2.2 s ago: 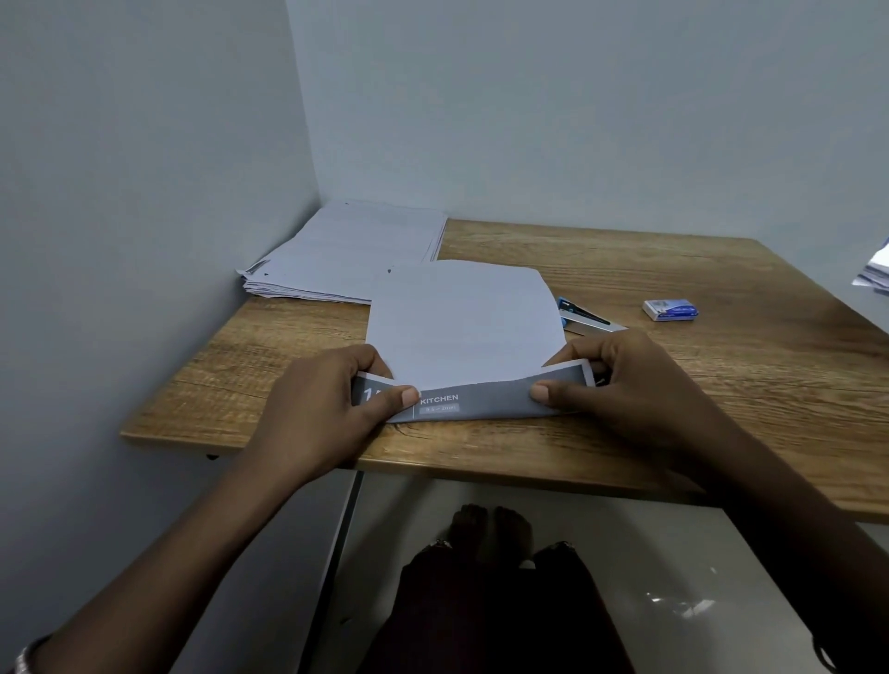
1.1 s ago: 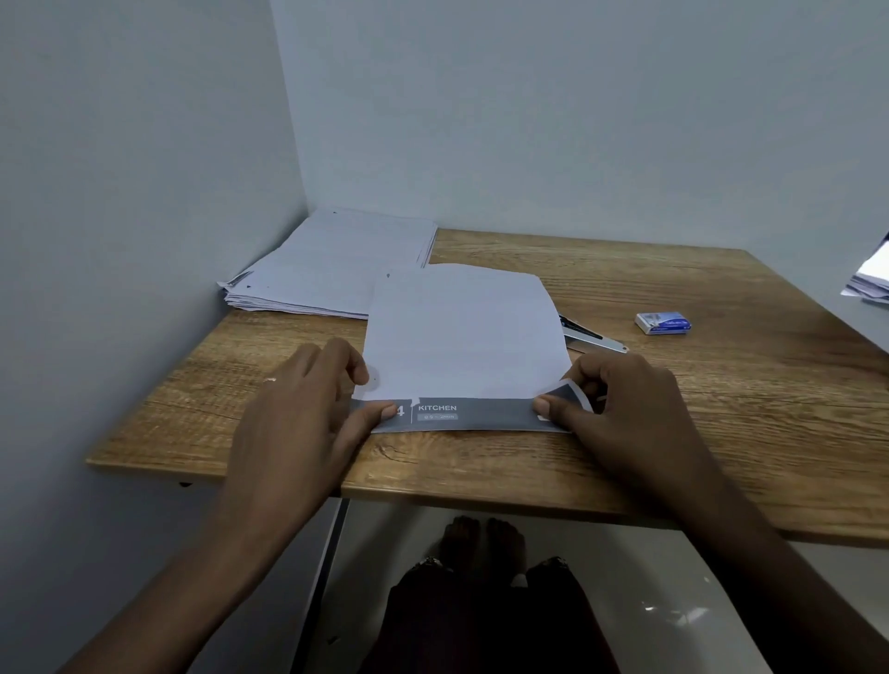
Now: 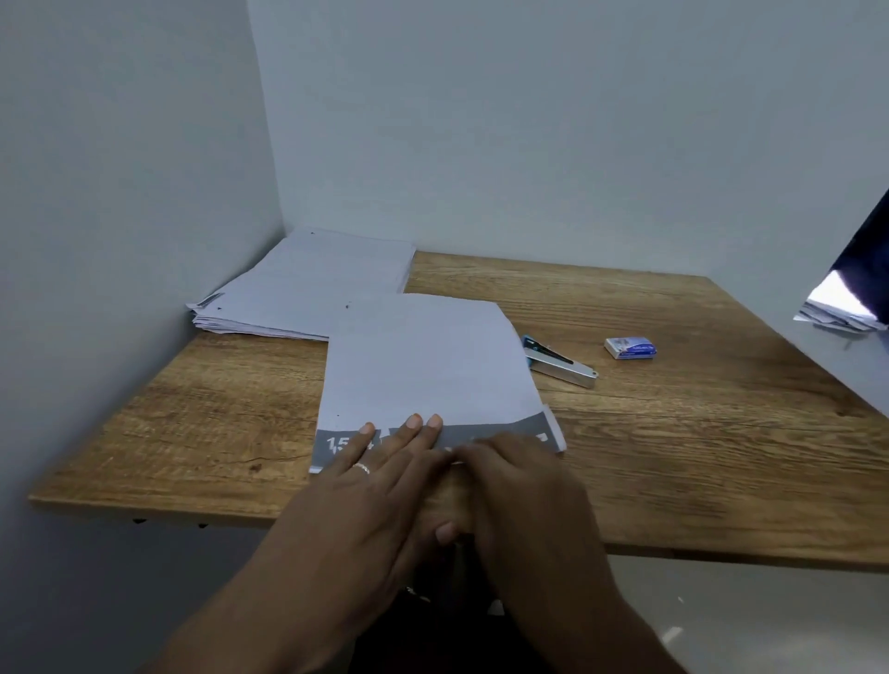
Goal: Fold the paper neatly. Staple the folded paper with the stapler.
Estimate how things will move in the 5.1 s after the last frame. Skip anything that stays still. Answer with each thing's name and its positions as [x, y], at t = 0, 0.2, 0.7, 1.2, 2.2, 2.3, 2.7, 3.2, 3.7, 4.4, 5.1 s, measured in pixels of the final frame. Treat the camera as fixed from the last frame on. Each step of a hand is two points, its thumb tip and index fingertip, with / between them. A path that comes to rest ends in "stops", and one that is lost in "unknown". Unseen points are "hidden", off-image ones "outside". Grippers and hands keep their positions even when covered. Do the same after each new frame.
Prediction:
white printed paper sheet with gray bands: [428, 372] [425, 374] [426, 380] [424, 383] [441, 389] [444, 391] [434, 417] [468, 331] [428, 256] [454, 257] [472, 263]
left hand: [456, 518]/[460, 448] [439, 528]/[434, 468] [414, 513]/[401, 471] [377, 497]/[360, 511] [372, 554]/[382, 490] [360, 548]/[377, 486] [399, 489]/[402, 473] [413, 218]/[416, 250] [400, 21]/[418, 29] [507, 315]/[514, 370] [466, 310]/[457, 307]
right hand: [464, 558]/[460, 493] [459, 546]/[457, 484] [519, 512]/[488, 469] [519, 498]/[506, 481] [547, 492]/[522, 470] [545, 492]/[525, 476] [487, 507]/[488, 466] [530, 282]/[526, 290] [614, 252]/[620, 259] [505, 305]/[509, 303] [514, 308]/[509, 327]

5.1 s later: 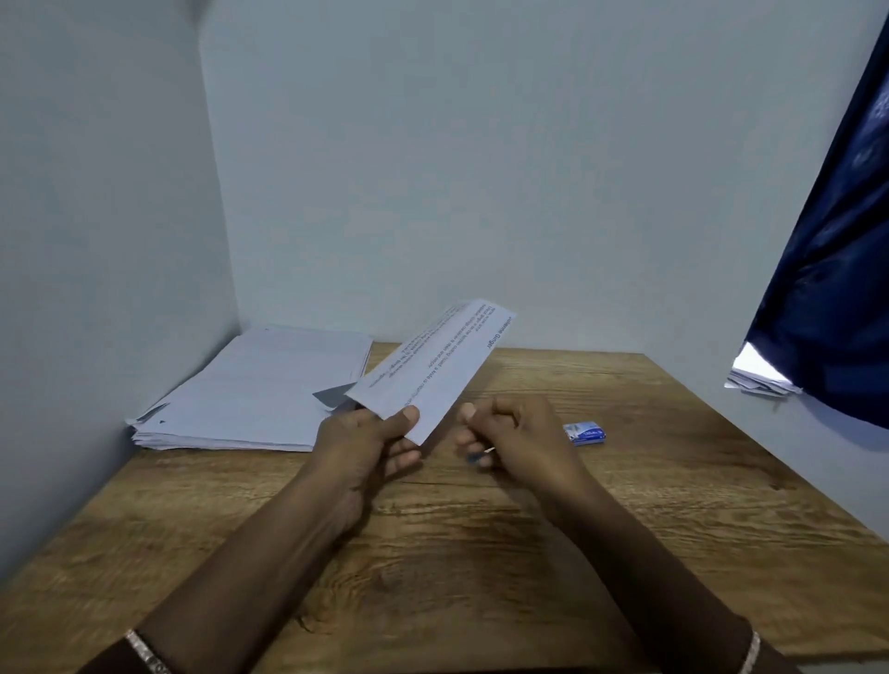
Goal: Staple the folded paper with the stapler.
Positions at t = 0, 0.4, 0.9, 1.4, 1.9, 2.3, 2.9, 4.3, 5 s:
white printed paper sheet with gray bands: [424, 366] [415, 365] [413, 361] [431, 367] [432, 376] [436, 378] [413, 376] [413, 396] [414, 403]
metal stapler with blue tips: [483, 454] [496, 450] [490, 433] [470, 457] [463, 463] [461, 461] [481, 450] [509, 423] [517, 416]
left hand: [420, 412]/[412, 409] [410, 416]/[404, 415] [411, 413]/[408, 413] [427, 403]/[423, 391] [431, 414]/[428, 412] [435, 419]/[433, 418] [412, 410]/[413, 399] [441, 416]/[441, 417] [431, 420]/[442, 435]
right hand: [465, 409]/[463, 427] [474, 454]/[481, 427] [492, 411]/[480, 407] [466, 441]/[447, 428] [455, 448]/[441, 432] [456, 449]/[441, 438] [485, 418]/[454, 435] [466, 423]/[460, 405] [466, 422]/[467, 404]

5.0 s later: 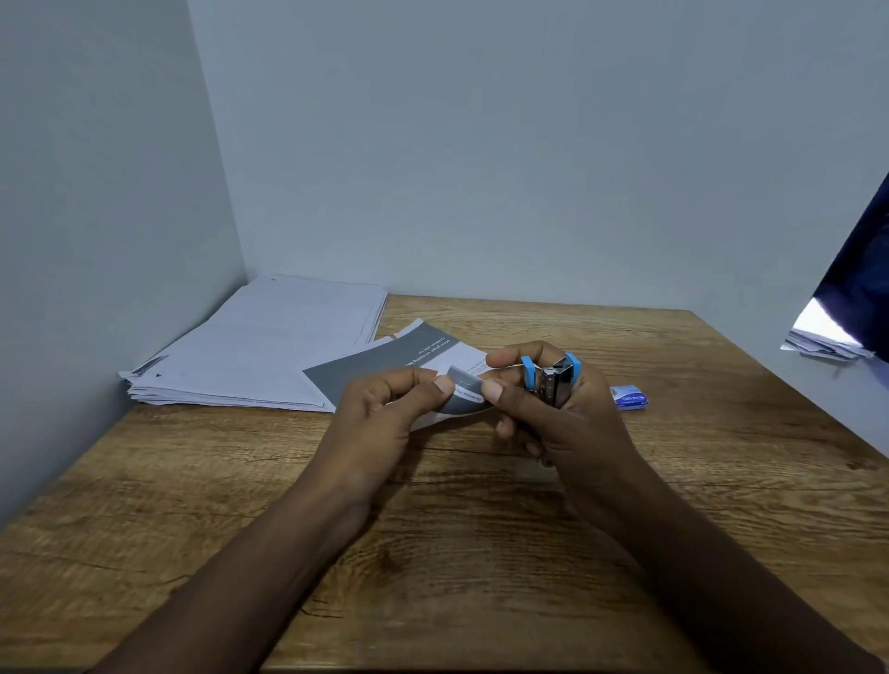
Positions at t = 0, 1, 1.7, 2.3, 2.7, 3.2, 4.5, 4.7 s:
white printed paper sheet with gray bands: [428, 361] [429, 359] [425, 347] [468, 347] [479, 356] [493, 344] [443, 360] [438, 363]
metal stapler with blue tips: [551, 379] [550, 384] [530, 443] [512, 437] [511, 421] [515, 420] [531, 394] [531, 394]
left hand: [448, 381]/[460, 397] [464, 382]/[465, 391] [448, 389]/[453, 378] [459, 400]/[459, 367] [461, 400]/[462, 365] [473, 407]/[470, 369] [435, 368]/[429, 368] [448, 377]/[446, 368]
right hand: [489, 385]/[491, 364] [488, 391]/[494, 374] [490, 411]/[481, 419] [502, 388]/[464, 401] [506, 400]/[481, 385] [498, 397]/[483, 392] [475, 378]/[471, 383] [477, 377]/[477, 401]

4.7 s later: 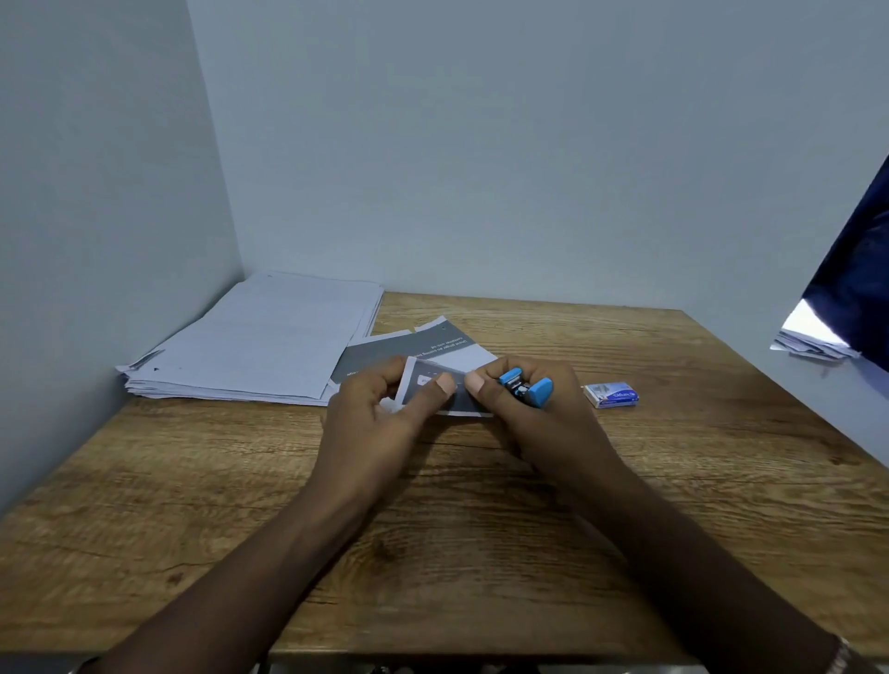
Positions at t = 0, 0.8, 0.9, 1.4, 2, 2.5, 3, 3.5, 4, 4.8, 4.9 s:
white printed paper sheet with gray bands: [433, 359] [434, 365] [432, 362] [430, 359] [441, 361] [438, 360] [460, 341] [461, 344] [461, 353] [440, 347] [444, 349]
metal stapler with blue tips: [525, 389] [529, 390] [529, 390] [529, 391] [543, 382] [543, 403] [523, 420] [510, 430] [509, 429] [510, 420] [513, 413]
left hand: [443, 372]/[441, 364] [434, 372]/[457, 384] [439, 376]/[457, 384] [455, 384]/[455, 373] [417, 351]/[452, 381] [411, 351]/[437, 362] [408, 399]/[432, 384] [422, 403]/[439, 389] [409, 418]/[451, 395] [434, 374]/[443, 352] [427, 366]/[432, 343]
right hand: [472, 373]/[472, 396] [475, 377]/[478, 399] [475, 377]/[476, 396] [473, 376]/[475, 394] [488, 364]/[489, 370] [515, 393]/[516, 343] [513, 388]/[474, 394] [494, 394]/[459, 407] [494, 388]/[463, 406] [501, 382]/[462, 390] [503, 379]/[472, 384]

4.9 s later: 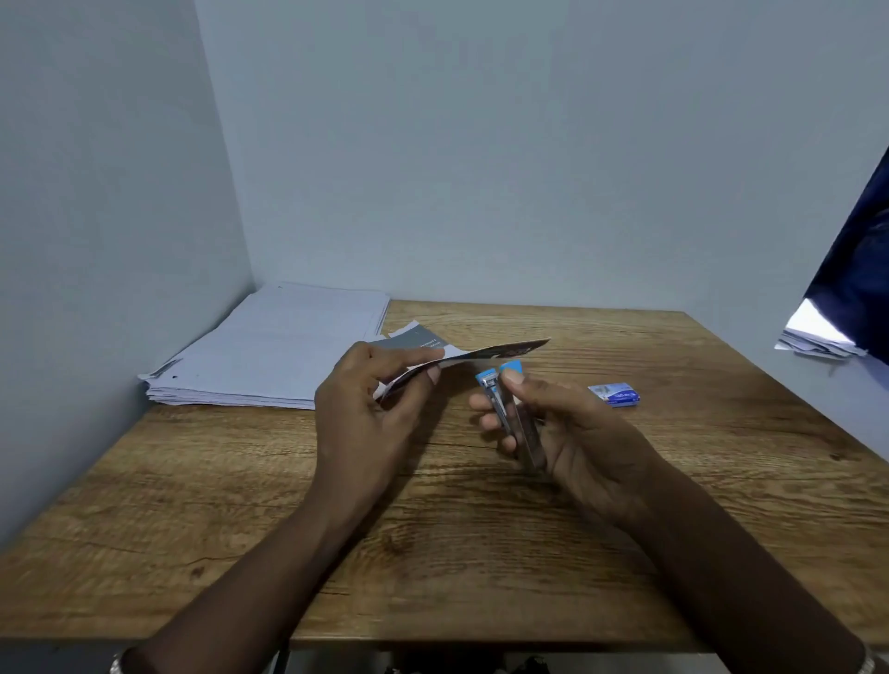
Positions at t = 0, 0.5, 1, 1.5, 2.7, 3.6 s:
white printed paper sheet with gray bands: [447, 353] [439, 371] [438, 368] [456, 329] [427, 365] [406, 314]
metal stapler with blue tips: [514, 413] [510, 411] [511, 410] [560, 389] [548, 386] hidden
left hand: [431, 369]/[436, 347] [417, 357]/[430, 371] [410, 352]/[428, 382] [429, 368]/[442, 355] [434, 433]/[451, 358] [321, 126]/[310, 166]
right hand: [503, 380]/[474, 386] [495, 383]/[485, 341] [495, 384]/[486, 347] [529, 397]/[566, 377] [545, 382]/[564, 401] [497, 289]/[478, 296]

